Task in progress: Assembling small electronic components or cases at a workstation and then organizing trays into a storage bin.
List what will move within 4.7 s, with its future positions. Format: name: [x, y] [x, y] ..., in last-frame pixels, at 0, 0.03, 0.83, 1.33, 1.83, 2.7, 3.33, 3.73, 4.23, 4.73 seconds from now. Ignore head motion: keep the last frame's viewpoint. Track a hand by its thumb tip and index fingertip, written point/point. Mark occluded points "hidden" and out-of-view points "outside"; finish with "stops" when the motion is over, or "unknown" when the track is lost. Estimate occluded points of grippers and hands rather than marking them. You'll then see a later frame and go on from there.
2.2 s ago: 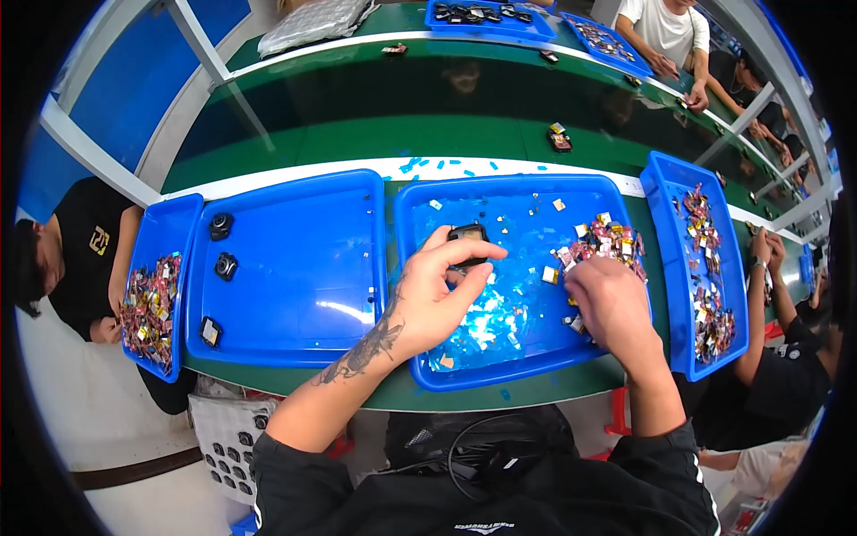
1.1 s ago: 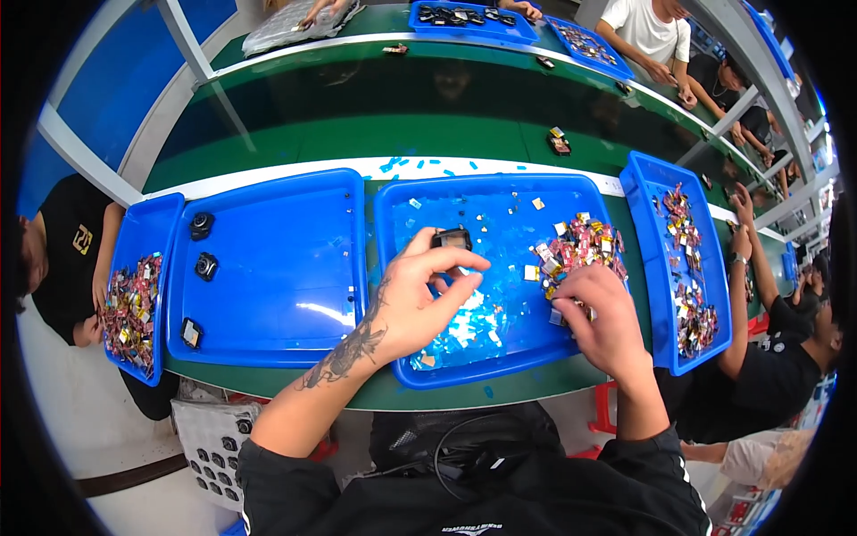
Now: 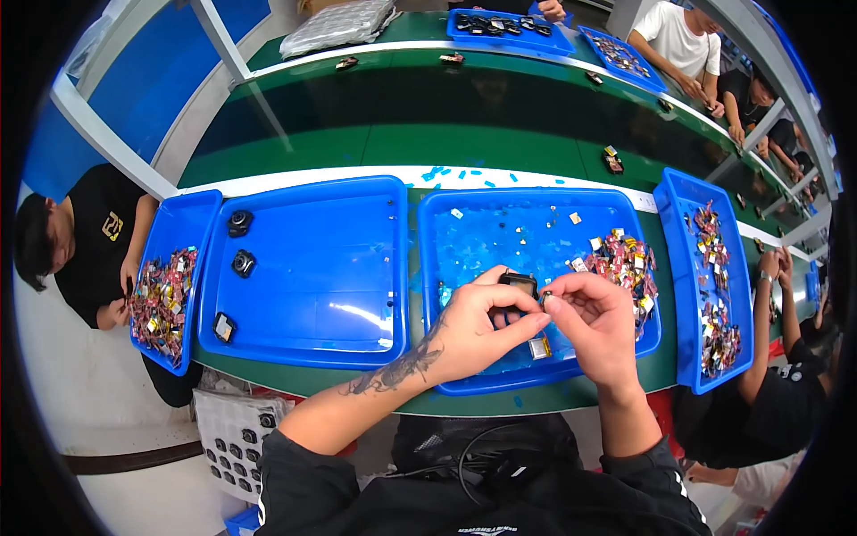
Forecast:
black plastic case: [517, 288] [517, 288] [525, 299] [523, 272] [535, 271] [542, 279] [542, 284] [532, 267] [534, 289] [528, 297]
red circuit board with battery: [541, 335] [541, 335] [538, 347] [535, 308] [537, 302] [541, 310] [543, 319] [540, 300] [550, 318] [538, 320]
left hand: [537, 324]/[535, 317] [538, 324]/[535, 317] [537, 327]/[542, 327] [516, 291]/[521, 249] [526, 296]/[533, 255] [524, 305]/[537, 262] [518, 304]/[530, 263] [516, 289]/[518, 242] [528, 318]/[547, 300] [523, 319]/[529, 307]
right hand: [549, 305]/[544, 289] [549, 305]/[545, 288] [555, 320]/[546, 312] [553, 318]/[555, 304] [540, 290]/[545, 278] [543, 296]/[555, 293] [536, 291]/[560, 267] [570, 308]/[578, 279] [562, 314]/[562, 308] [558, 314]/[559, 312]

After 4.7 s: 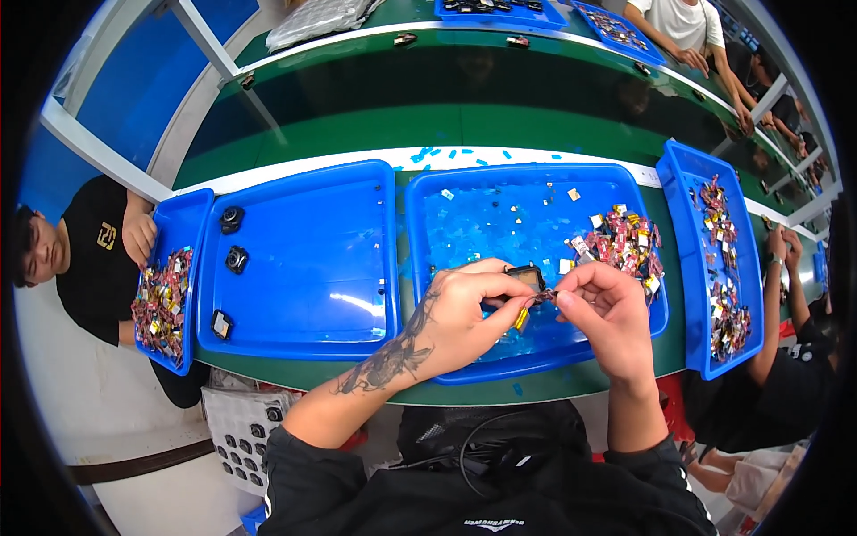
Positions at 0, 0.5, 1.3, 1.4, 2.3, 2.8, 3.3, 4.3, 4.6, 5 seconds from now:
black plastic case: [525, 279] [524, 268] [533, 266] [531, 264] [582, 121] stops
red circuit board with battery: [533, 304] [527, 296] [529, 292] [525, 289] [570, 117] stops
black plastic case: [236, 259] [236, 259] [236, 259] [236, 259] [231, 255] [353, 181] [488, 238] [498, 259] stops
red circuit board with battery: hidden hidden hidden hidden hidden [587, 257] [596, 256] [534, 281] [537, 290] [532, 288]
left hand: [520, 303]/[526, 289] [515, 303]/[537, 270] [523, 300]/[540, 264] [524, 296]/[541, 260] [245, 269]/[248, 243] [340, 169]/[362, 146] [510, 278]/[539, 245] [542, 308]/[535, 267] [538, 312]/[534, 284] [521, 294]/[525, 281]
right hand: [557, 296]/[558, 294] [544, 296]/[558, 276] [534, 287]/[552, 250] [535, 284]/[553, 244] [556, 113]/[565, 109] [591, 262]/[587, 246] [610, 245]/[607, 239] [555, 281]/[546, 252] [550, 278]/[544, 252] [559, 274]/[556, 267]

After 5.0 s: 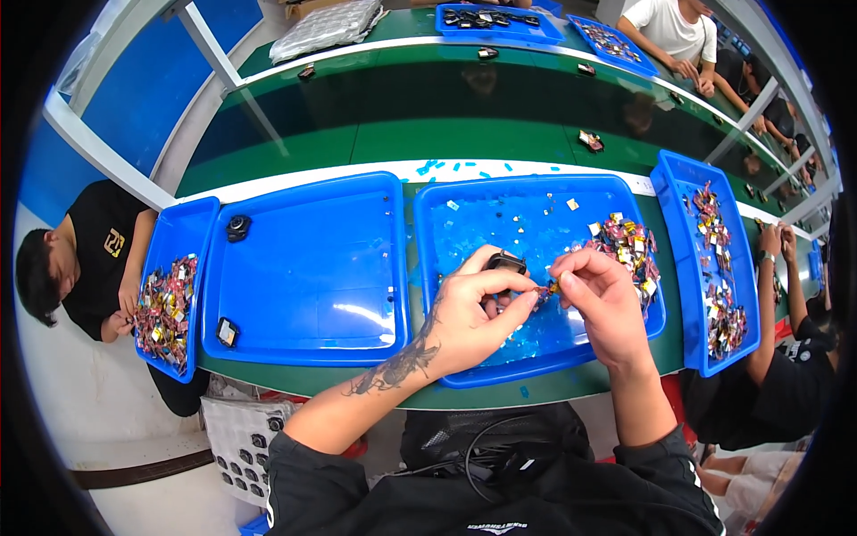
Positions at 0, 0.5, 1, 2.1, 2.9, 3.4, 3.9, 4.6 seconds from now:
black plastic case: [505, 268] [503, 265] [493, 258] [484, 256] [483, 259] [519, 292] [515, 289] [498, 269]
red circuit board with battery: [536, 293] [540, 294] [527, 284] [524, 278] [536, 323] [552, 322] [551, 315] [536, 283]
left hand: [526, 300]/[529, 287] [527, 298]/[532, 286] [513, 268]/[525, 280] [510, 276]/[520, 274] [517, 278]/[522, 268] [541, 333]/[545, 314] [540, 324]/[543, 310] [514, 276]/[517, 238]
right hand: [561, 279]/[558, 272] [547, 274]/[543, 280] [531, 310]/[535, 252] [540, 277]/[538, 263] [565, 327]/[567, 307] [561, 324]/[558, 307] [562, 310]/[559, 302] [562, 268]/[558, 260]

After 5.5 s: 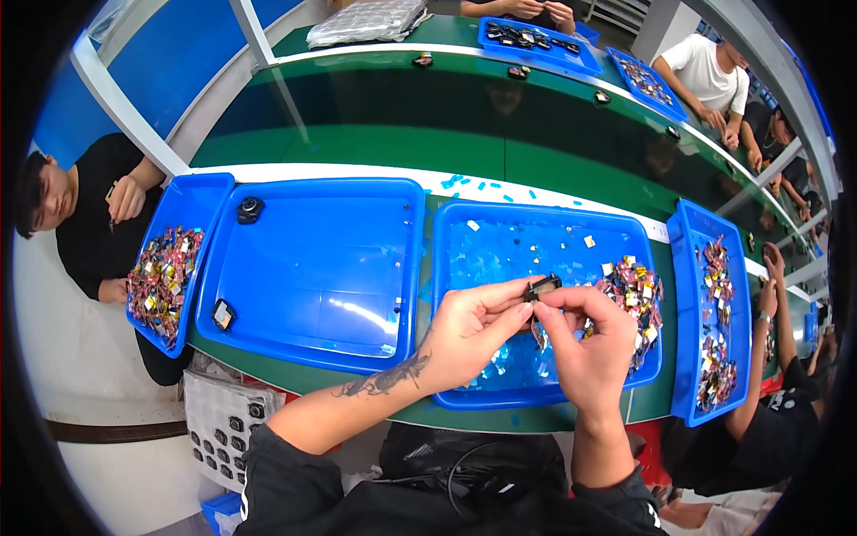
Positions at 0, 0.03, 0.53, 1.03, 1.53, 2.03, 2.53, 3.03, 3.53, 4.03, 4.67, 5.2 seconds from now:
black plastic case: [542, 287] [542, 288] [546, 291] [544, 288] [536, 305] [537, 324] [548, 302] [543, 304] [526, 308] [576, 153] [605, 177] [605, 177]
red circuit board with battery: [540, 328] [539, 329] [531, 324] [524, 330] [538, 338] [538, 329] [531, 320] [516, 314] [519, 309] [564, 158] [581, 166] [581, 166]
black plastic case: [224, 315] [224, 315] [224, 315] [224, 315] [224, 315] [224, 315] [224, 315] [224, 315] [224, 315] [224, 315] [221, 308] [416, 257]
left hand: [526, 310]/[540, 277] [526, 310]/[540, 277] [523, 313]/[538, 280] [517, 295]/[527, 254] [522, 330]/[545, 309] [530, 339]/[539, 324] [530, 334]/[543, 296] [534, 327]/[532, 263] [532, 320]/[531, 270] unknown
right hand: [542, 310]/[547, 303] [542, 309]/[547, 302] [539, 310]/[554, 308] [543, 338]/[553, 314] [561, 341]/[559, 321] [553, 340]/[563, 316] [548, 327]/[574, 310] [545, 323]/[574, 301] [543, 316]/[559, 273] [558, 164]/[575, 149] [614, 177]/[609, 154] [619, 319]/[623, 305]

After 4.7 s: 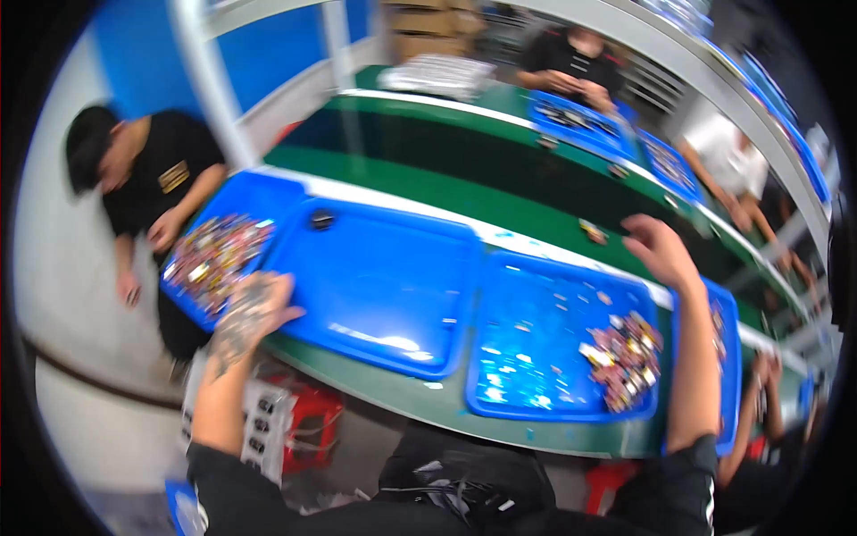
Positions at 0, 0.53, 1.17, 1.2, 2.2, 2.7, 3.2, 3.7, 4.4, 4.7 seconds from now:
black plastic case: [274, 297] [479, 282] [535, 310] [536, 306] [538, 314] [560, 326] [558, 327] [561, 319] [576, 327] [577, 331]
red circuit board with battery: hidden [636, 351] [628, 345] [629, 344] [574, 356] [589, 359] [591, 347] [579, 344] [570, 348] [567, 357]
left hand: [295, 316]/[280, 294] [477, 268]/[483, 261] [535, 315]/[549, 288] [536, 316]/[550, 290] [554, 343]/[555, 336] [566, 380]/[578, 358] [561, 349]/[570, 313] [551, 330]/[560, 318] [554, 349]/[566, 325] [549, 354]/[564, 333]
right hand: [631, 245]/[629, 227] [623, 363]/[627, 352] [623, 366]/[631, 356] [627, 364]/[635, 354] [578, 371]/[588, 352] [593, 367]/[599, 350] [588, 355]/[591, 350] [560, 350]/[565, 340] [568, 349]/[573, 343] [567, 349]/[578, 352]

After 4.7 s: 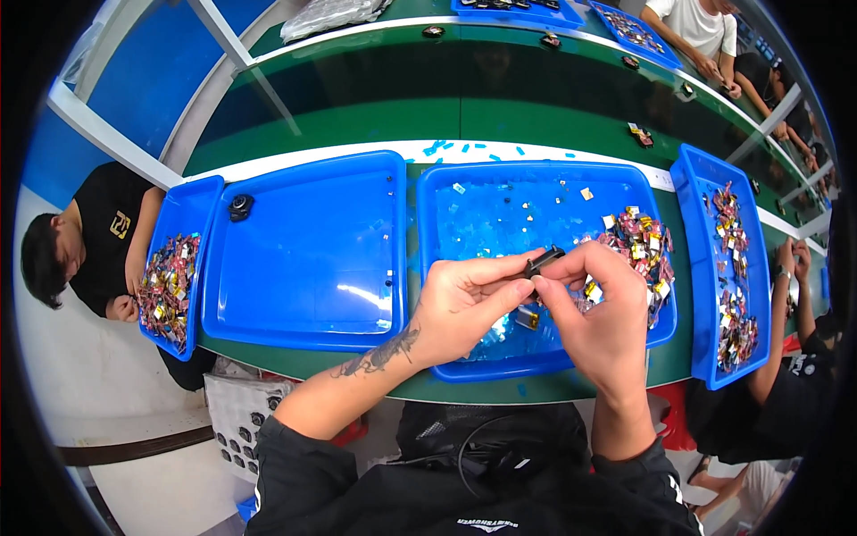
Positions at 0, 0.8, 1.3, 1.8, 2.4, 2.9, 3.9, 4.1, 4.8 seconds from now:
black plastic case: [544, 261] [541, 265] [538, 285] [551, 264] [534, 88] [587, 103] stops
red circuit board with battery: [530, 308] [546, 306] [540, 290] [537, 275] [512, 86] [580, 95] stops
black plastic case: [241, 206] [241, 206] [241, 206] [241, 206] [258, 208] [273, 210] [519, 293] [507, 295] [513, 276]
red circuit board with battery: hidden hidden hidden hidden hidden hidden [563, 313] [555, 304] [554, 287]
left hand: [521, 289]/[537, 255] [519, 298]/[546, 278] [530, 306]/[534, 290] [529, 292]/[539, 257] [252, 207]/[253, 188] [275, 229]/[266, 206] [556, 306]/[551, 300] [542, 295]/[544, 288] [516, 262]/[536, 256]
right hand: [543, 279]/[557, 282] [556, 296]/[553, 278] [553, 304]/[559, 290] [543, 290]/[570, 270] [538, 115]/[549, 97] [602, 107]/[608, 100] [561, 272]/[571, 267] [555, 272]/[566, 266] [575, 277]/[574, 264]

